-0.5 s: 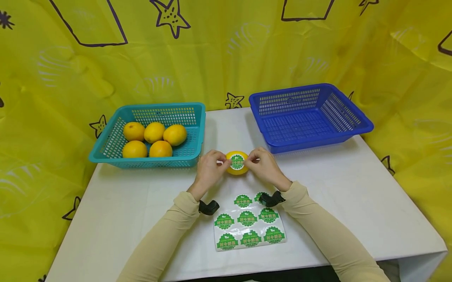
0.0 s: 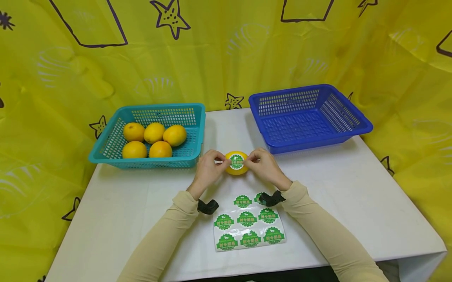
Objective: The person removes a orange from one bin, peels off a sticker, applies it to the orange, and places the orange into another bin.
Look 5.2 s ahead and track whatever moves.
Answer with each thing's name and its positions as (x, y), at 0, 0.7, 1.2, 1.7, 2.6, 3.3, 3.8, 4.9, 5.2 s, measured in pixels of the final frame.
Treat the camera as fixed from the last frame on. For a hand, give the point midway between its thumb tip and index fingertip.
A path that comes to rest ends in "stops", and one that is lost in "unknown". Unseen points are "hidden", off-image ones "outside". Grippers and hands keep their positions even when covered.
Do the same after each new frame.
right hand: (249, 163) (244, 156) (243, 155) (245, 155) (243, 159) (244, 161) (242, 158) (242, 162) (242, 163)

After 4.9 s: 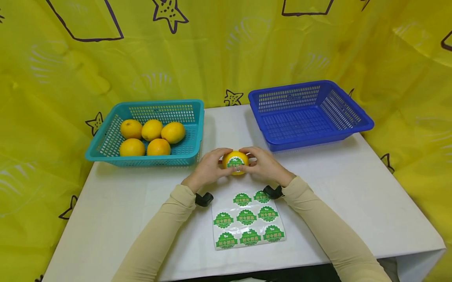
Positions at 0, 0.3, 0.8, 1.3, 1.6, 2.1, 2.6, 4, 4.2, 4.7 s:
yellow orange: (235, 163) (235, 163) (235, 163) (236, 163) (235, 163) (234, 164) (246, 138) (294, 111) (309, 110) (313, 115)
round green sticker: (236, 164) (235, 165) (236, 164) (239, 163) (238, 164) (237, 164) (245, 135) (299, 107) (314, 106) (316, 111)
left hand: (238, 160) (238, 161) (235, 158) (238, 159) (238, 160) (237, 161) (245, 135) (298, 110) (311, 110) (316, 113)
right hand: (242, 160) (242, 161) (241, 161) (315, 117) (371, 106) (375, 115) (371, 120) stops

